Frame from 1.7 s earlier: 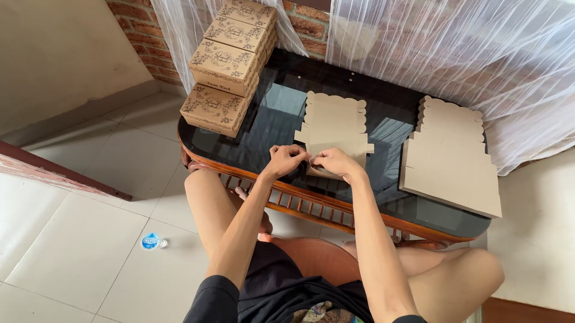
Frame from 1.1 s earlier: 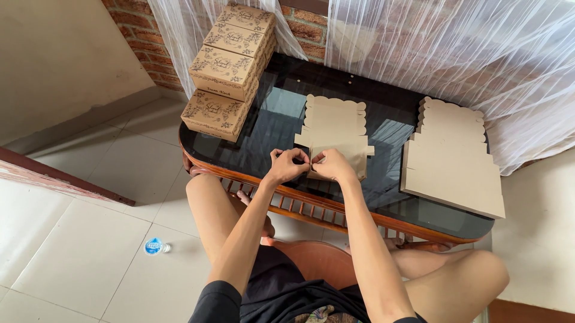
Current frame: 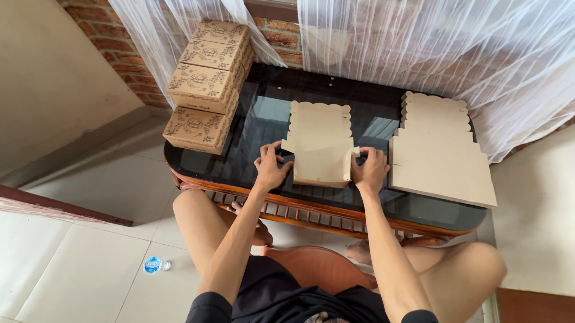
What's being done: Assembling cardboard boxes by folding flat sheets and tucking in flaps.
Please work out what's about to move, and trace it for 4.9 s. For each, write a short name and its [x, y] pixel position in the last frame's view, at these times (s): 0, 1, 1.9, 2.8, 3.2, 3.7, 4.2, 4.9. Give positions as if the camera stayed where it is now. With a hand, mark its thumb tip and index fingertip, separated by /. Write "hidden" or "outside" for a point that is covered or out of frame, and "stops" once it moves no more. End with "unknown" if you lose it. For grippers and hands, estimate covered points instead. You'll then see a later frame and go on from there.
left hand: [291, 164]/[280, 144] [294, 153]/[296, 143] [297, 155]/[297, 146] [295, 156]/[292, 154] [294, 156]/[294, 153] [312, 146]/[313, 142] [338, 180]/[335, 179] [341, 159]/[336, 175]
right hand: [352, 155]/[362, 153] [364, 157]/[359, 152] [344, 163]/[344, 158] [343, 163]/[342, 160] [345, 166]/[343, 160] [350, 165]/[348, 145] [348, 167]/[346, 148] [350, 170]/[348, 144]

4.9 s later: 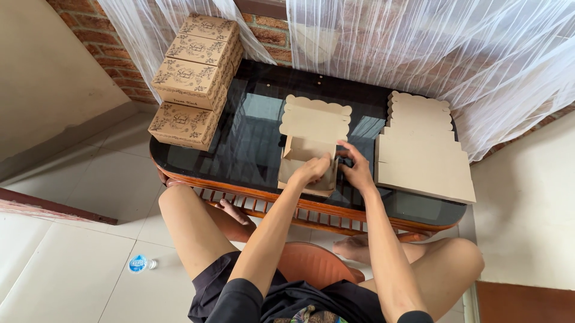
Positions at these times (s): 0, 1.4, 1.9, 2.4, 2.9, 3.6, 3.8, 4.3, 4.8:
right hand: [338, 167]/[336, 141] [337, 162]/[334, 165] stops

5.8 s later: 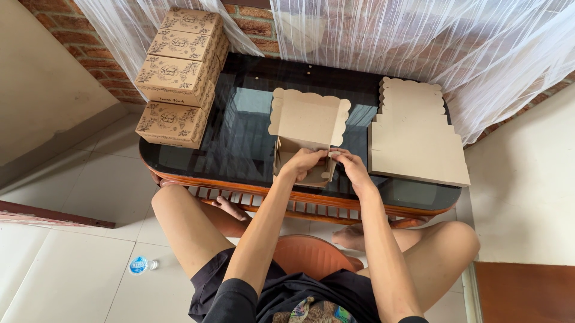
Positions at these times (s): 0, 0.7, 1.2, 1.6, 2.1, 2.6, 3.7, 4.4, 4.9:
left hand: [327, 152]/[325, 158] [326, 153]/[319, 158] [327, 155]/[323, 161] [329, 152]/[326, 156] [330, 155]/[326, 159] [330, 155]/[327, 159] [324, 155]/[326, 154] [282, 144]/[279, 154] [285, 144]/[283, 155]
right hand: [333, 154]/[327, 159] [334, 155]/[326, 159] [333, 153]/[328, 155] [332, 153]/[329, 155] [334, 152]/[330, 156] [327, 154]/[328, 155] [329, 158]/[333, 168] [342, 147]/[348, 151] [285, 137]/[281, 142]

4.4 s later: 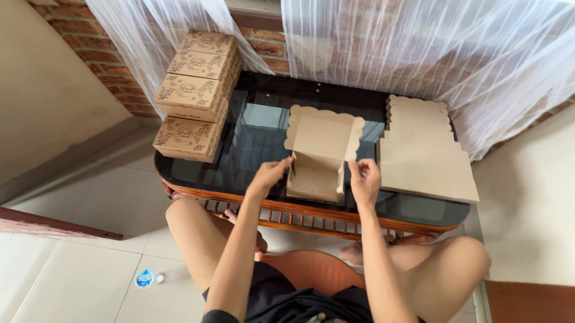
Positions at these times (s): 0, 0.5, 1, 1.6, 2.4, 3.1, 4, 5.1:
right hand: [351, 162]/[357, 166] [296, 152]/[291, 156] [291, 161]/[294, 177] [286, 158]/[293, 170] [294, 161]/[295, 170] [290, 160]/[293, 167] [291, 161]/[294, 166] [299, 167]/[298, 170]

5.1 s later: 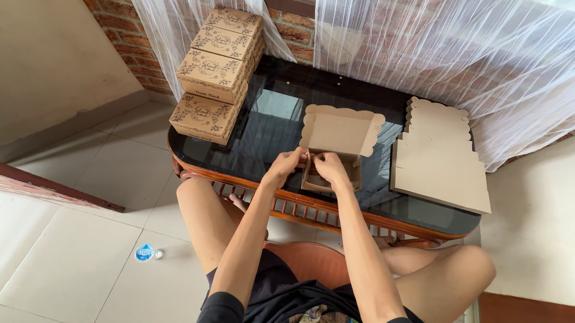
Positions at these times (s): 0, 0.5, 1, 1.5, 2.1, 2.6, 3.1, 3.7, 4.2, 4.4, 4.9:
brown cardboard box with scalloped lid: [337, 150] [336, 149] [343, 153] [345, 157] [349, 162] [347, 164] [349, 168] [352, 170] [352, 171] [354, 171] [350, 166]
left hand: [308, 149]/[309, 159] [311, 155]/[306, 157] [316, 156]/[312, 157] [310, 132]/[317, 130] [333, 141]/[329, 139] [375, 151]/[391, 150] [380, 150]/[396, 141] [385, 153]/[399, 143] [387, 155]/[391, 150] [389, 155]/[390, 152] [384, 145]/[387, 140]
right hand: [315, 159]/[312, 162] [310, 162]/[312, 162] [388, 140]/[380, 143] [382, 157]/[372, 153] [374, 158]/[371, 163] [372, 161]/[373, 165] [378, 158]/[377, 160] [392, 150]/[387, 149] [397, 153]/[389, 153] [396, 154]/[390, 154] [375, 167]/[373, 169]

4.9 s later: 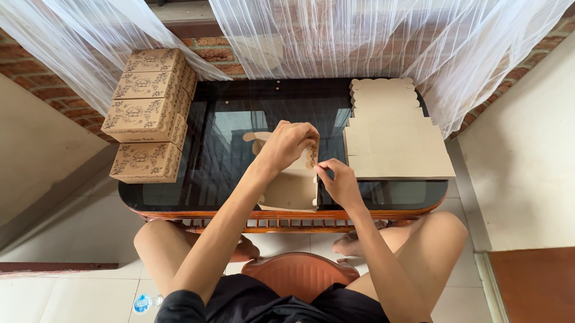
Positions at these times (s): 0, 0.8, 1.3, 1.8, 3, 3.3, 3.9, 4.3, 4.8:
left hand: [315, 143]/[316, 138] [248, 137]/[260, 134] [259, 134]/[263, 134] [260, 140]/[263, 138] [265, 154]/[265, 152] [265, 166]/[265, 163] [269, 144]/[268, 129] [254, 144]/[264, 141] [260, 150]/[262, 142]
right hand: [316, 167]/[317, 169] [315, 169]/[316, 168] [325, 153]/[333, 139] [261, 137]/[263, 139] [262, 146]/[265, 146] [262, 147]/[265, 146] [300, 144]/[306, 127] [325, 141]/[316, 137] [331, 148]/[317, 146]

